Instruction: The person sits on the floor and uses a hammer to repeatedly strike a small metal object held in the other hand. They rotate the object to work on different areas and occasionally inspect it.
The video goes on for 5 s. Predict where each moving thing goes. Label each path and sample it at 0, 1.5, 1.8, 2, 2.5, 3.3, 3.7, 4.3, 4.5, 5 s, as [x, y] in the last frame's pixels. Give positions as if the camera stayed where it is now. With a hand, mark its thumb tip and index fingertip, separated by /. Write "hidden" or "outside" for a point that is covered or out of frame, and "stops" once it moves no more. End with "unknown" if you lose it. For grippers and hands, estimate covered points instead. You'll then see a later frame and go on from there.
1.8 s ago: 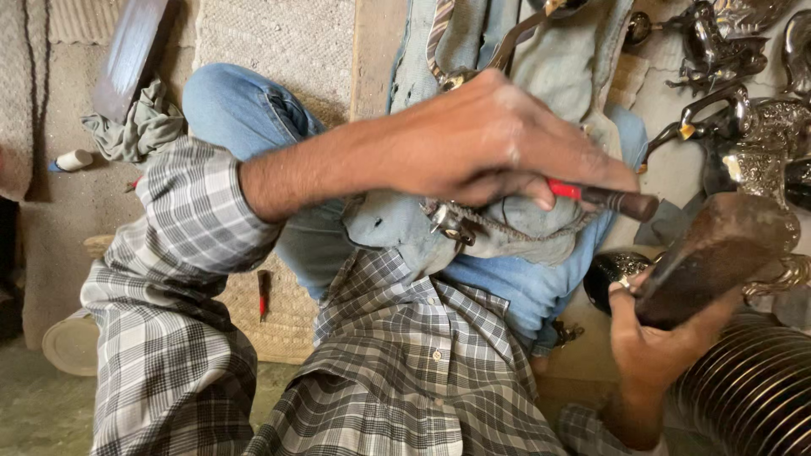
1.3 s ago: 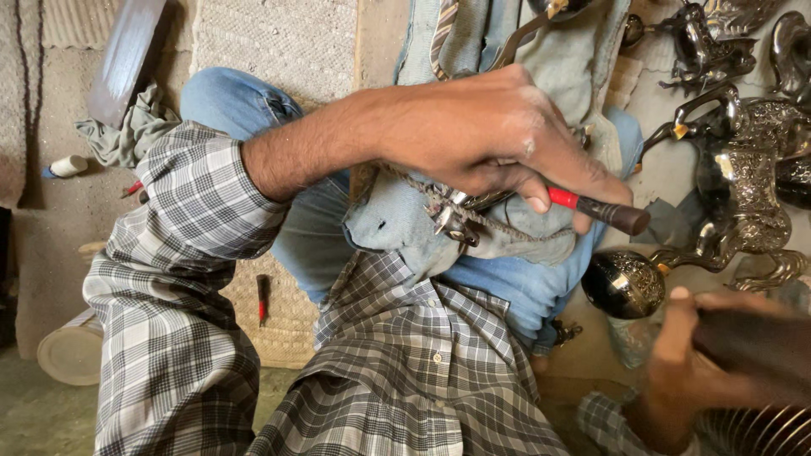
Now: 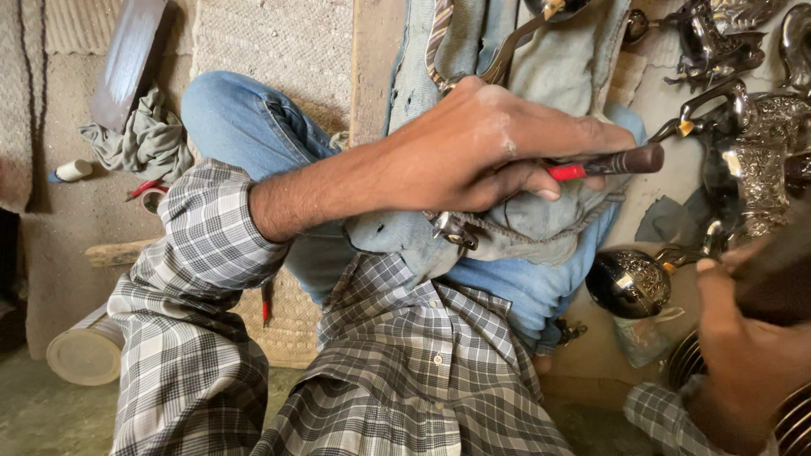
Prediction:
red chisel with dark handle: [585, 168] [568, 258] [594, 196] [583, 210] [578, 196] [565, 217] [278, 116] [304, 194] [318, 196] [364, 221]
dark wooden mallet bar: [776, 279] [731, 366] [730, 309] [753, 329] [751, 259] [697, 245] [673, 182] [636, 155] stops
left hand: [560, 196]/[621, 151] [528, 229]/[606, 269] [542, 193]/[619, 188] [555, 206]/[622, 198] [554, 215]/[617, 180] [542, 205]/[588, 199] [304, 125]/[294, 88] [310, 190]/[305, 159] [325, 192]/[327, 161] [381, 203]/[386, 176]
right hand: [710, 277]/[731, 269] [647, 296]/[696, 300] [657, 296]/[729, 292] [677, 309]/[784, 316] [669, 284]/outside [654, 277]/[740, 262] [619, 191]/[697, 156] [546, 284]/[573, 248] [526, 292]/[562, 259] [583, 218]/[630, 185]

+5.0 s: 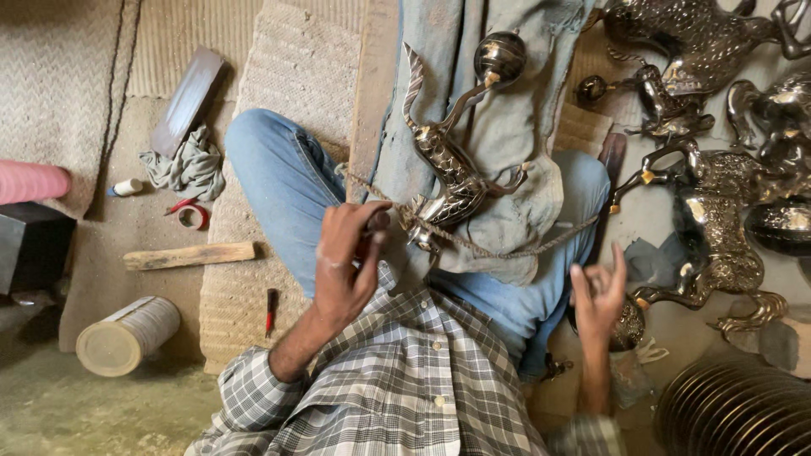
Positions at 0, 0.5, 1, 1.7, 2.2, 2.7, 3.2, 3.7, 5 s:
red chisel with dark handle: [365, 243] hidden hidden [450, 335] [451, 362] [445, 324] [456, 332] [444, 316] hidden
engraved metal animal figurine on a ball: [456, 177] [462, 163] [448, 177] [456, 195] [461, 218] [457, 200] [462, 205] [463, 202] [457, 204]
twisted rope: [471, 247] [493, 238] [516, 284] [444, 236] [443, 247] [445, 232] [449, 227] [462, 240] [479, 229]
left hand: [381, 230]/[386, 205] [458, 247]/[412, 187] [437, 250]/[403, 194] [465, 314]/[460, 273] [471, 328]/[483, 306] [461, 293]/[463, 282] [486, 316]/[481, 283] [492, 290]/[471, 244] [467, 288]/[450, 236]
right hand: [574, 259]/[619, 230] [655, 133]/[642, 120] [664, 283]/[743, 242] [482, 245]/[490, 238] [460, 272]/[472, 269] [458, 247]/[472, 238] [463, 240]/[478, 233] [502, 238]/[505, 233] [587, 217]/[598, 195]

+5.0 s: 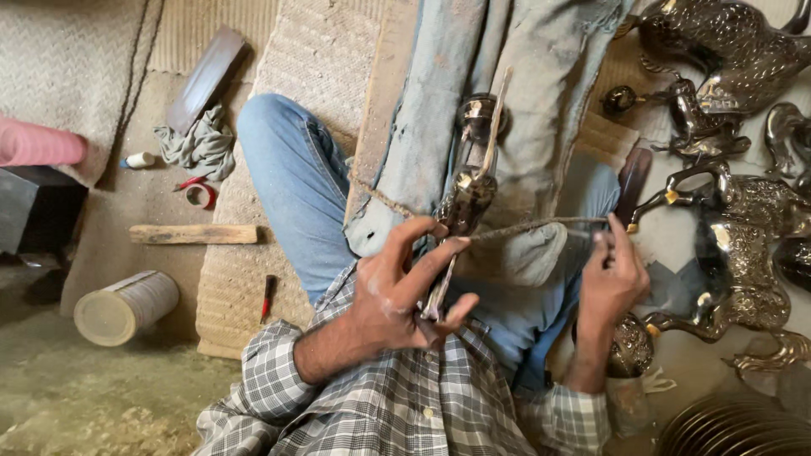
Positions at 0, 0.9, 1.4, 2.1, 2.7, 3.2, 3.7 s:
red chisel with dark handle: hidden [495, 314] [551, 236] [551, 249] [555, 255] [556, 258] [555, 264]
left hand: [467, 294]/[455, 238] [477, 308]/[506, 279] [477, 332]/[445, 235] [481, 310]/[466, 255] stops
right hand: [603, 235]/[617, 213] [575, 337]/[598, 295] [528, 224]/[573, 228] [515, 224]/[533, 238] [510, 222]/[522, 237] [504, 221]/[517, 235] [505, 223]/[515, 236]

